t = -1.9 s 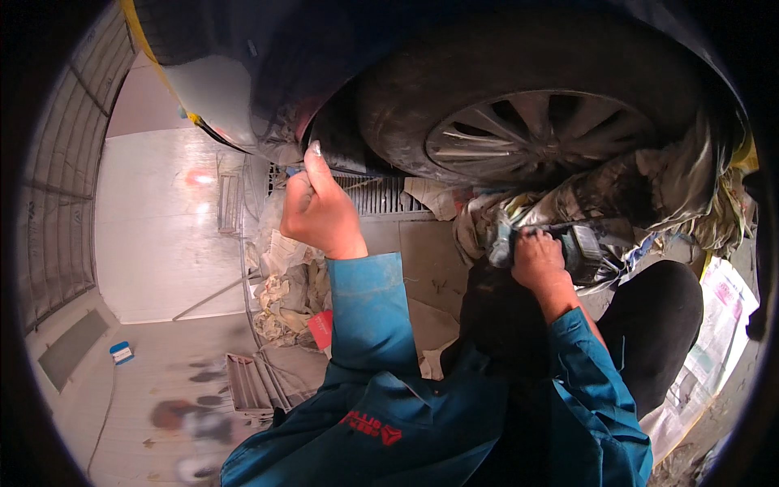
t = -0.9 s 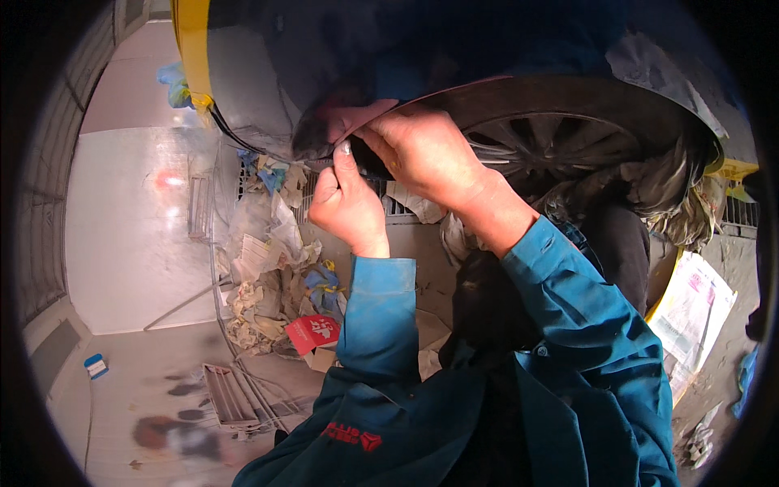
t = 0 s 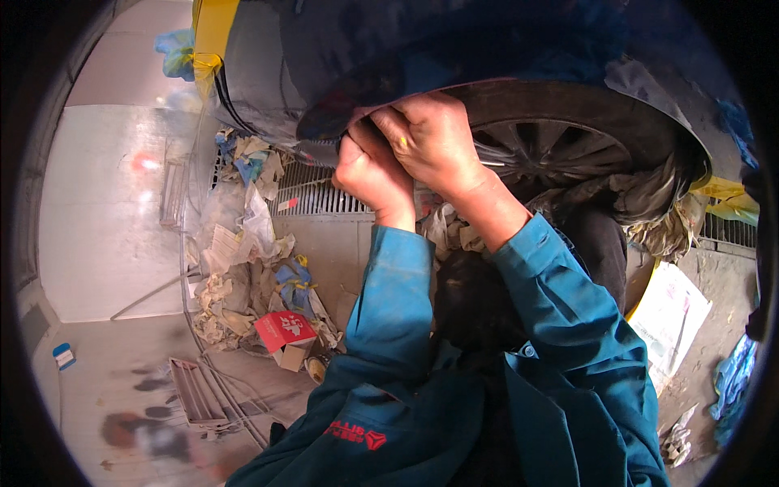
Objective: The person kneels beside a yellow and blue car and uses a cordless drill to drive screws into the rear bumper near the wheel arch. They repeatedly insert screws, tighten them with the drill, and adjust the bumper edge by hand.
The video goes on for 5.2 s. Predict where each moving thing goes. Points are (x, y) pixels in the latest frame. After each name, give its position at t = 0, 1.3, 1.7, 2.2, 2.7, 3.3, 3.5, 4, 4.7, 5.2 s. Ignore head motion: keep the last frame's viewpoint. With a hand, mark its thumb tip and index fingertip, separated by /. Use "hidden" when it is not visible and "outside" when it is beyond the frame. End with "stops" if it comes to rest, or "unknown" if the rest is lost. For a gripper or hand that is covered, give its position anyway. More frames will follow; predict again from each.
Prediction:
teal cordless drill: hidden hidden hidden hidden (495, 252) (518, 261) (521, 259) (529, 250) (510, 248) (496, 244)
left hand: (368, 118)/(377, 120) (364, 192)/(377, 203) (351, 173)/(348, 180) (354, 166)/(356, 188) (419, 245)/(414, 255) (429, 311)/(429, 308) (434, 312)/(434, 310) (431, 295)/(427, 296) (419, 282)/(414, 284) (377, 194)/(381, 178)
right hand: (367, 116)/(371, 113) (476, 244)/(480, 242) (470, 256)/(474, 256) (466, 256)/(472, 254) (480, 289)/(488, 288) (522, 288)/(531, 279) (527, 288)/(536, 277) (528, 286)/(542, 262) (508, 272)/(528, 246) (506, 266)/(518, 248)

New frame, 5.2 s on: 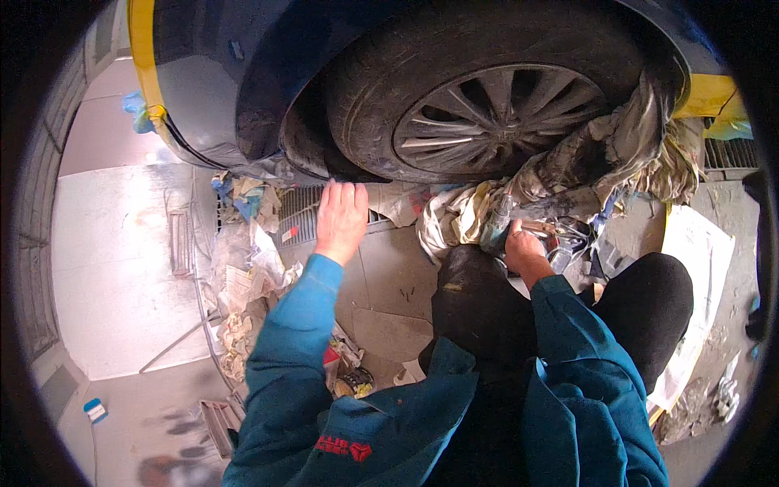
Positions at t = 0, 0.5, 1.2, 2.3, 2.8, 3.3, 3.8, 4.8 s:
teal cordless drill: (497, 229) (492, 223) (492, 225) (490, 226) (479, 226) (479, 221) (447, 205) (394, 189)
small dark screw: hidden hidden hidden (394, 202) (390, 197) (388, 199) (359, 184) hidden
left hand: (357, 203)/(357, 185) (329, 171)/(320, 153) (329, 172)/(320, 158) (386, 206)/(388, 201) (380, 204)/(384, 198) (381, 205)/(383, 199) (362, 187)/(364, 183) (331, 160)/(341, 152)
right hand: (511, 249)/(520, 228) (504, 247)/(513, 229) (506, 247)/(513, 224) (486, 258)/(480, 228) (464, 257)/(458, 225) (463, 248)/(460, 237) (429, 222)/(425, 220) (386, 215)/(385, 189)

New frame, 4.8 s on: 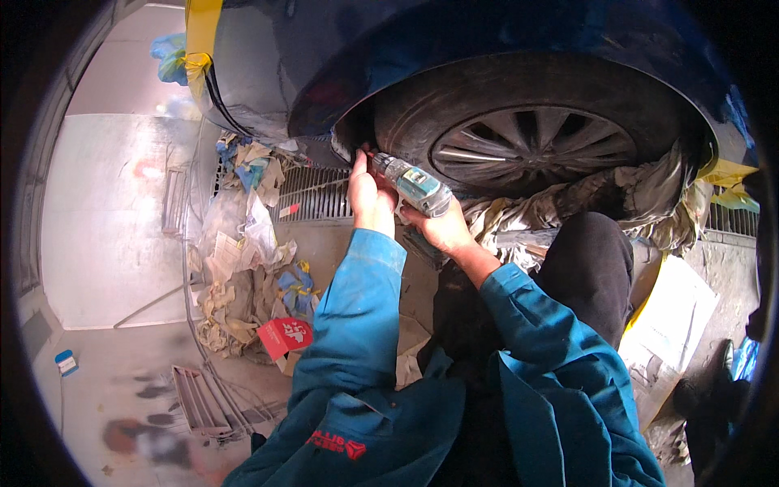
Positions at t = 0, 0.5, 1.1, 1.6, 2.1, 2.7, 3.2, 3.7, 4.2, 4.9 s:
teal cordless drill: (417, 190) (412, 187) (409, 187) (408, 185) (407, 185) (403, 184) stops
left hand: (358, 148)/(368, 142) (357, 143)/(373, 135) (356, 143)/(372, 135) (358, 144)/(375, 134) (358, 147)/(373, 135) (356, 150)/(370, 137) (356, 154)/(370, 142) (364, 175)/(373, 165) stops
right hand: (405, 213)/(407, 188) (399, 213)/(402, 184) (398, 209)/(400, 182) (400, 207)/(399, 182) (398, 206)/(401, 184) (396, 203)/(400, 188) (400, 202)/(400, 184) (395, 200)/(394, 184) stops

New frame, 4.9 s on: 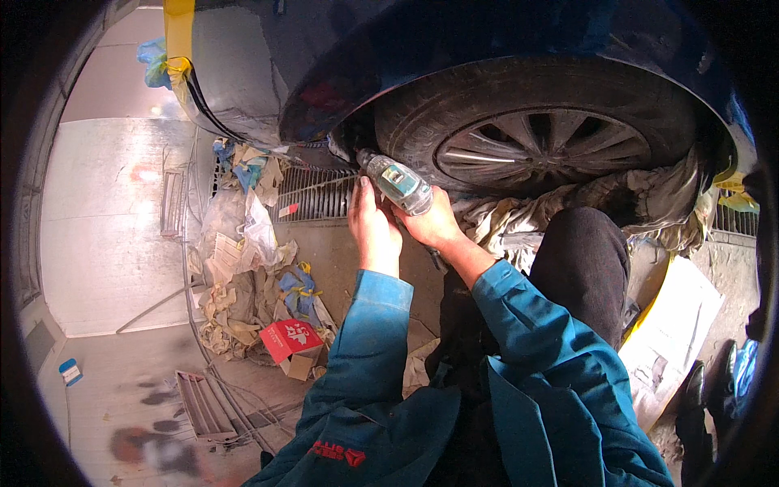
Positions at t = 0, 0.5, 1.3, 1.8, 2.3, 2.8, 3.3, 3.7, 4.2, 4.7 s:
left hand: (362, 179)/(369, 164) (361, 179)/(372, 166) (359, 185)/(372, 171) (373, 223)/(384, 212) (407, 285)/(417, 283) (456, 294)/(457, 291) stops

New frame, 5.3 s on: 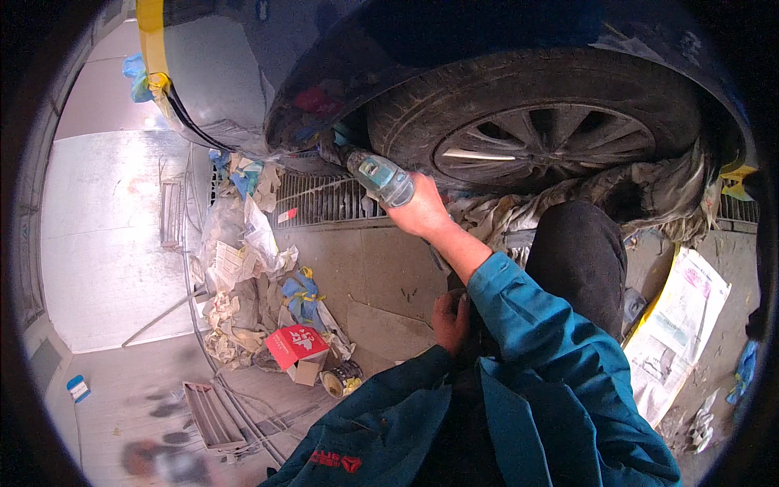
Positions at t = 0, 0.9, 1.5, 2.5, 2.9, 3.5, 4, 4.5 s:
teal cordless drill: (385, 180) (390, 188) (440, 207) (480, 220) (490, 223) (493, 230) (499, 233) (504, 237)
left hand: (463, 297)/(463, 293) (462, 295)/(460, 288) (385, 239)/(387, 231) (351, 142)/(347, 130) (346, 138)/(344, 129) (325, 122)/(327, 113) (322, 93)/(318, 76) (339, 75)/(329, 51)
right hand: (383, 196)/(387, 187) (394, 200)/(395, 186) (443, 219)/(443, 206) unknown

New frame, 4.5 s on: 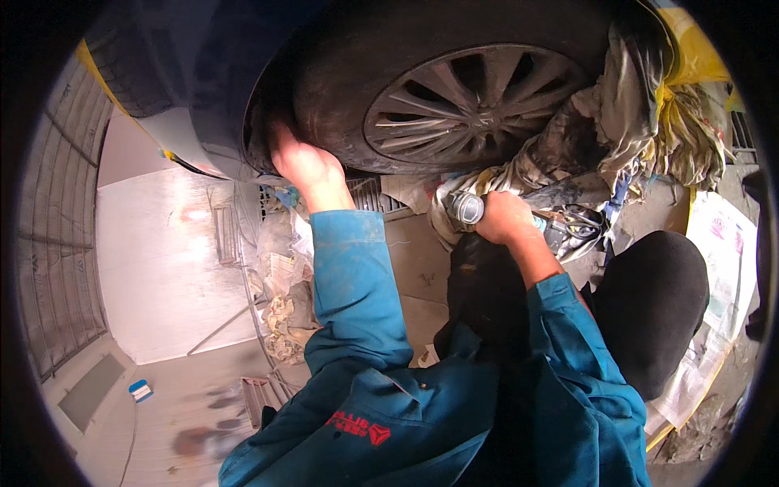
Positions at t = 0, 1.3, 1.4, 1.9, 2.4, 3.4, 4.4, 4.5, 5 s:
teal cordless drill: (467, 208) (474, 201) (474, 202) (477, 208) (492, 223) (505, 211) stops
left hand: (275, 117)/(273, 98) (253, 129)/(262, 122) (258, 123)/(261, 116) (265, 114)/(267, 103) (349, 179)/(343, 164) (329, 184)/(332, 156) (297, 171)/(304, 173) (301, 165)/(305, 168) (312, 157)/(302, 162)
right hand: (483, 220)/(490, 213) (487, 217)/(493, 211) (487, 218)/(493, 212) (488, 220)/(496, 215) (498, 234)/(500, 227) (325, 109)/(329, 111) (348, 119)/(324, 113) (352, 116)/(328, 111) (362, 104)/(342, 95)

